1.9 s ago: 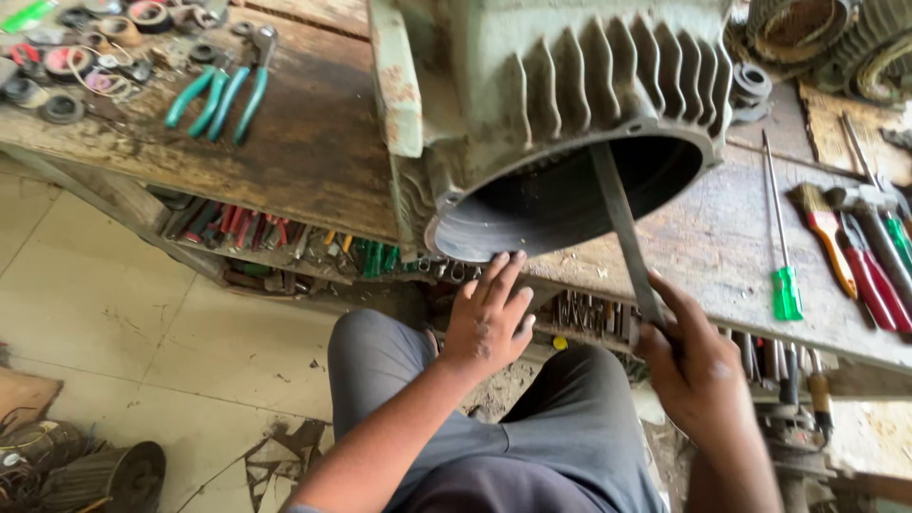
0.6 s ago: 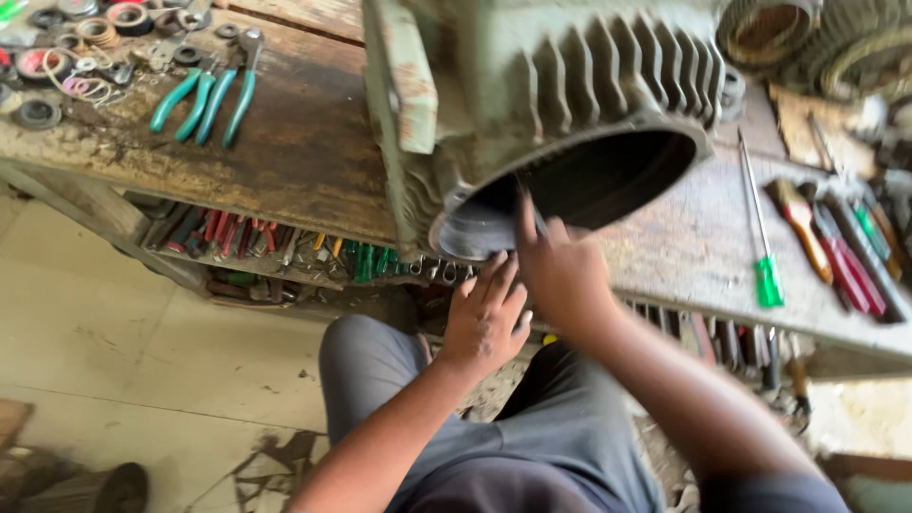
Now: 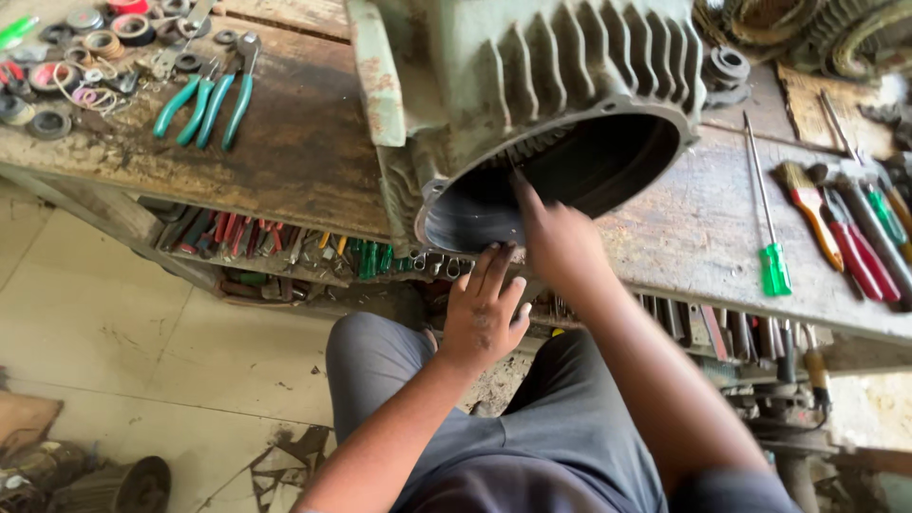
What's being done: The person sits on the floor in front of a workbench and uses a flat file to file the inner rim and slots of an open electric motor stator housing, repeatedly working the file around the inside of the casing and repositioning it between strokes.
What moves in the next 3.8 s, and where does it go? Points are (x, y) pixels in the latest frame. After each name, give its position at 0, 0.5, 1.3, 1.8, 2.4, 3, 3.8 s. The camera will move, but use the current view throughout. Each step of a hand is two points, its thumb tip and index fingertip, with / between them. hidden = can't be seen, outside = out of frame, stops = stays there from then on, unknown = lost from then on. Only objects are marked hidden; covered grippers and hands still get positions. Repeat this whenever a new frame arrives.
flat metal file: (516, 171) (530, 197) (519, 184) (532, 210) (518, 182) (525, 197) (518, 183)
right hand: (536, 235)/(525, 177) (534, 218)/(528, 181) (525, 197)/(525, 161) (532, 211)/(529, 177) (520, 192)/(519, 159) (522, 203)/(520, 168) (532, 223)/(526, 180)

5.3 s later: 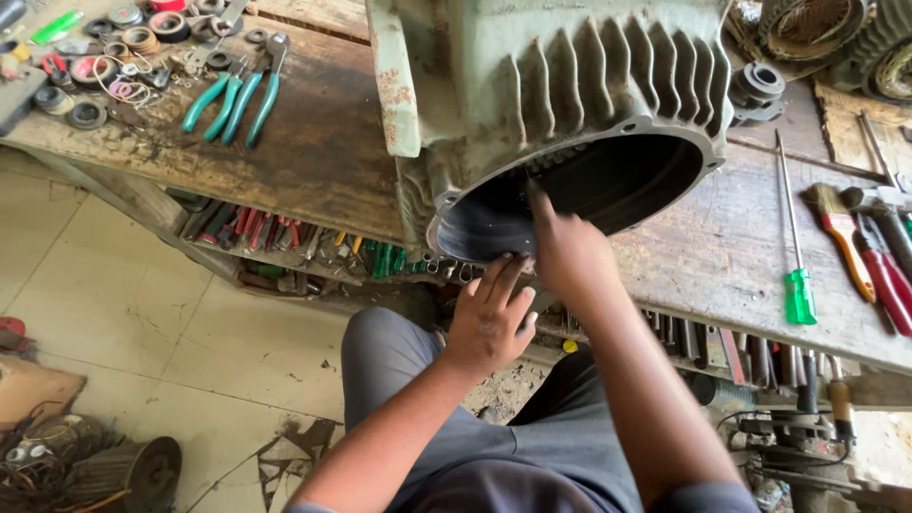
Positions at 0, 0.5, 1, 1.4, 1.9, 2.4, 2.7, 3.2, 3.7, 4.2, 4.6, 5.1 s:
flat metal file: (530, 182) (539, 202) (524, 182) (534, 199) (534, 205) (534, 194) (534, 188) (534, 177) (582, 230) (524, 196) (515, 170) (525, 203)
left hand: (530, 315)/(527, 292) (531, 315)/(527, 290) (530, 312)/(526, 285) (530, 310)/(525, 286) (529, 314)/(525, 290) (535, 308)/(530, 285) (533, 312)/(529, 288) (535, 312)/(529, 288) (533, 315)/(526, 293) (536, 321)/(535, 273) (535, 315)/(538, 279) (531, 321)/(532, 283)
right hand: (548, 245)/(539, 183) (541, 231)/(541, 189) (547, 253)/(545, 199) (554, 262)/(547, 209) (548, 263)/(536, 209) (530, 225)/(523, 182) (537, 239)/(526, 190) (547, 228)/(542, 175) (614, 303)/(600, 249) (538, 276)/(532, 213) (525, 228)/(518, 169) (527, 252)/(523, 195)

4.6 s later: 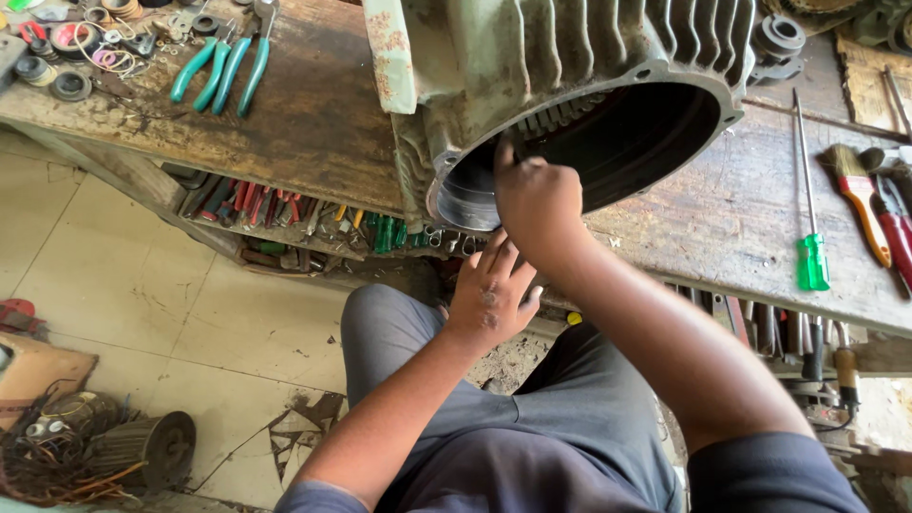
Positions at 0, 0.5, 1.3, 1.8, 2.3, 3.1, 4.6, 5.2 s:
flat metal file: (514, 140) (526, 174) (525, 163) (531, 176) (520, 165) (513, 166) (515, 180) (519, 187)
left hand: (535, 290)/(538, 254) (532, 296)/(533, 258) (527, 295)/(521, 274) (531, 293)/(525, 266) (528, 290)/(521, 265) (525, 295)/(524, 256) (508, 304)/(508, 278) (516, 304)/(516, 277)
right hand: (526, 201)/(518, 138) (527, 225)/(524, 166) (536, 234)/(530, 163) (527, 197)/(526, 153) (530, 246)/(528, 166) (522, 247)/(529, 186) (517, 195)/(513, 149) (514, 179)/(514, 138)

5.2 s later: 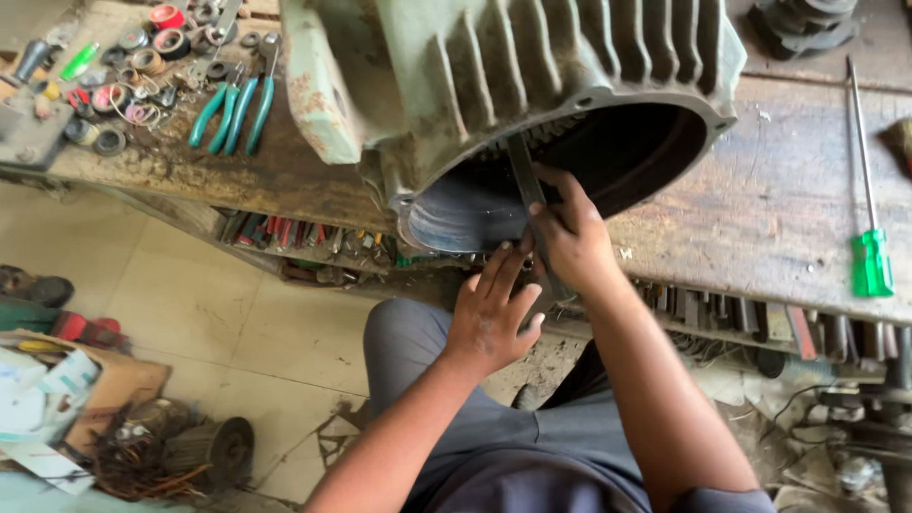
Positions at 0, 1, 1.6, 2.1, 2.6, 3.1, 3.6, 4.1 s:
flat metal file: (530, 197) (533, 176) (532, 170) (522, 151) (544, 202) (566, 208) (516, 184) (531, 192)
left hand: (539, 316)/(535, 289) (546, 309)/(539, 282) (549, 309)/(542, 282) (543, 309)/(534, 288) (542, 307)/(531, 290) (526, 305)/(521, 276) (515, 305)/(509, 281) (523, 306)/(513, 287)
right hand: (524, 190)/(522, 146) (534, 200)/(532, 165) (544, 219)/(539, 172) (554, 223)/(542, 163) (578, 274)/(569, 221) (598, 299)/(603, 237) (538, 286)/(530, 209) (556, 287)/(547, 219)

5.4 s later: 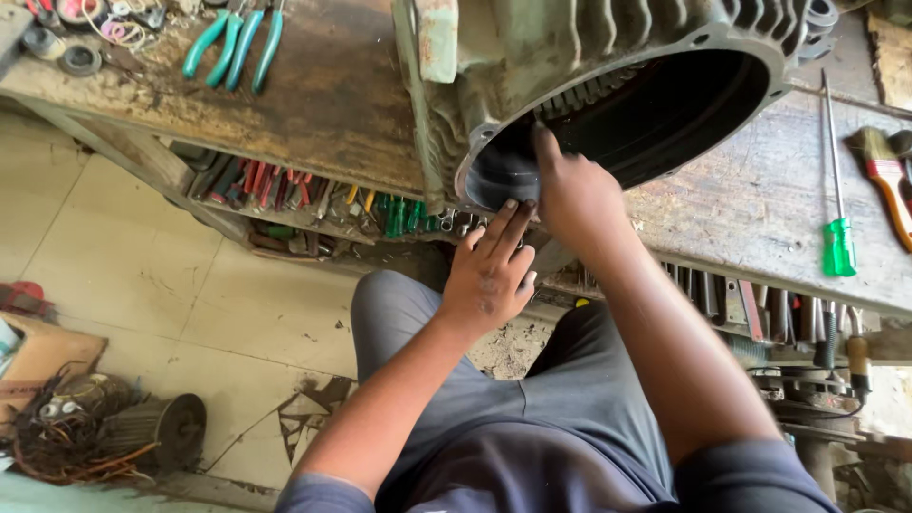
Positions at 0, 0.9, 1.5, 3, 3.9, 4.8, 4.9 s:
flat metal file: (539, 121) (541, 149) (540, 162) (534, 156) (529, 140) (528, 140) (540, 151)
right hand: (552, 205)/(553, 145) (552, 212)/(546, 150) (547, 204)/(548, 169) (533, 173)/(542, 136) (534, 210)/(535, 143) (537, 213)/(544, 158) (560, 233)/(554, 162)

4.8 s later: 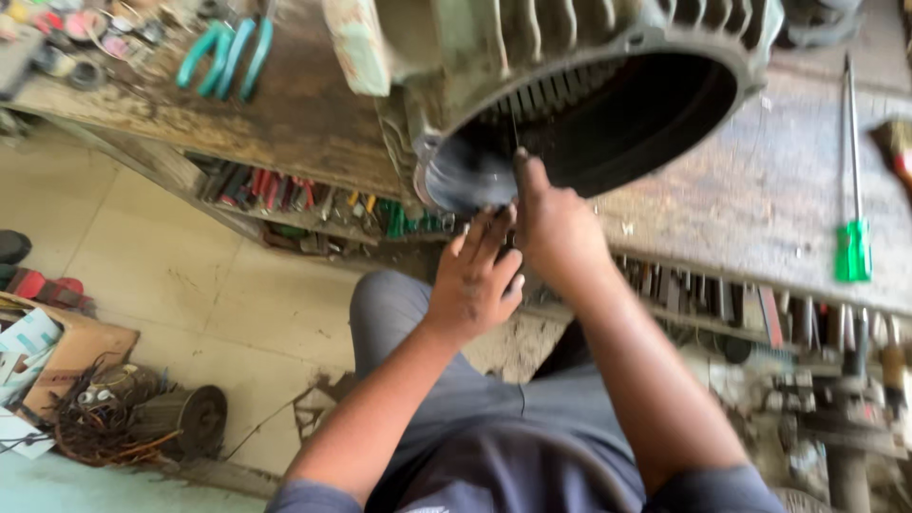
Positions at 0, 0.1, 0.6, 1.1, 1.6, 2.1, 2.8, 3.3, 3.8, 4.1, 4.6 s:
flat metal file: (517, 140) (528, 152) (535, 154) (519, 113) (530, 156) (547, 129) (521, 141) (516, 126) (521, 147) (522, 144) (528, 128)
right hand: (528, 215)/(534, 158) (550, 235)/(543, 163) (558, 237)/(563, 174) (524, 176)/(528, 109) (539, 215)/(541, 170) (569, 200)/(563, 138) (538, 229)/(533, 153) (534, 197)/(526, 128) (528, 204)/(525, 135) (527, 202)/(521, 132) (542, 189)/(534, 122)

